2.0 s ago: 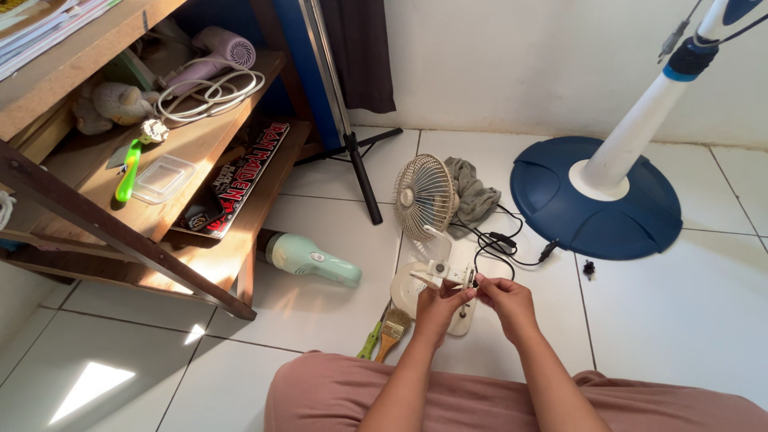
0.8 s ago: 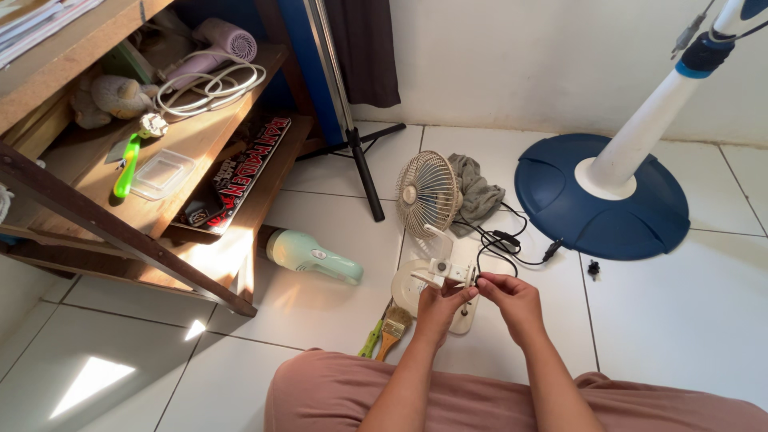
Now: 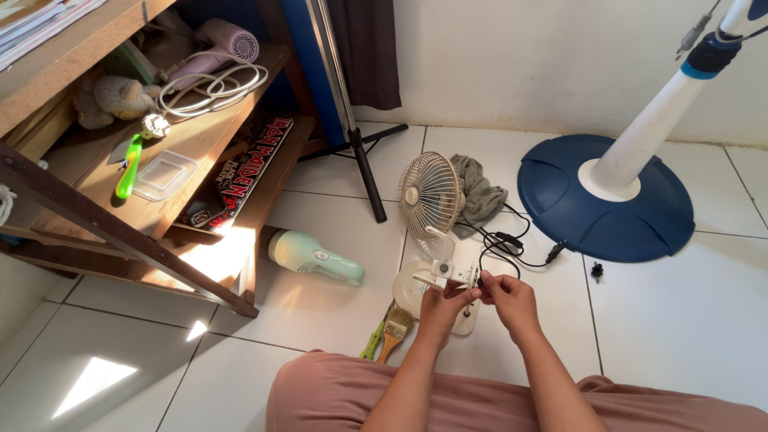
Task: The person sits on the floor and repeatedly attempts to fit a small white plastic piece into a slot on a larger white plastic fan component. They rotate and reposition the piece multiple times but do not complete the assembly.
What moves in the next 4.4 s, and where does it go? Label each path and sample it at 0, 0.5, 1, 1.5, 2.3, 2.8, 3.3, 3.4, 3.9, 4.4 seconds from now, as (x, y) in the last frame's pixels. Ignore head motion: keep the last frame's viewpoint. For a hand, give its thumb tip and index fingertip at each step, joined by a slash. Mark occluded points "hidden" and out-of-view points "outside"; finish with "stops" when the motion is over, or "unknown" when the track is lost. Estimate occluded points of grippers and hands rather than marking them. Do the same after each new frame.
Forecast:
right hand: (482, 273)/(480, 287) (483, 276)/(481, 288) (484, 278)/(482, 285) (483, 286)/(483, 277) (486, 286)/(484, 279) (485, 285)/(483, 277) (487, 279)/(485, 280) (486, 279)/(484, 280) (487, 291)/(488, 277) (487, 277)/(483, 280)

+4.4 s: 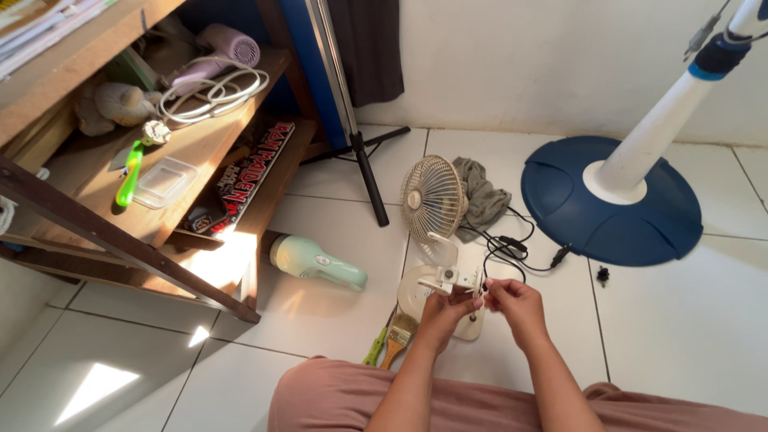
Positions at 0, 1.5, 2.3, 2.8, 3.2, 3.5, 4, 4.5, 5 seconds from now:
left hand: (480, 303)/(475, 288) (473, 285)/(471, 286) (471, 281)/(473, 281) stops

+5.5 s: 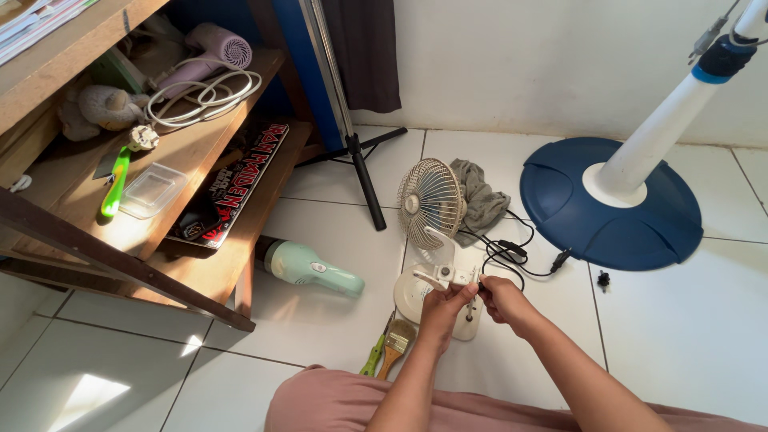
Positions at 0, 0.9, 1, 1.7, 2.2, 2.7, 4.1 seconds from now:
small white plastic piece: (475, 280) (487, 280) (487, 280) (487, 280) (487, 280) (449, 293) (479, 281)
wooden-handled paintbrush: (396, 343) (406, 332) (401, 326) (389, 290) (379, 281) stops
green-handled screwdriver: (374, 355) hidden hidden (376, 309) (367, 298) (374, 307) (374, 307)
left hand: (472, 286)/(474, 286) (392, 338)/(386, 334) (395, 337)/(380, 328) (382, 305)/(374, 300) (380, 311)/(371, 309) (443, 290)/(444, 291) (470, 277)/(472, 283)
right hand: (484, 276)/(488, 294) (408, 339)/(422, 324) (401, 338)/(418, 321) (391, 311)/(389, 297) (388, 310)/(384, 299) (447, 303)/(436, 290) (488, 276)/(489, 288)

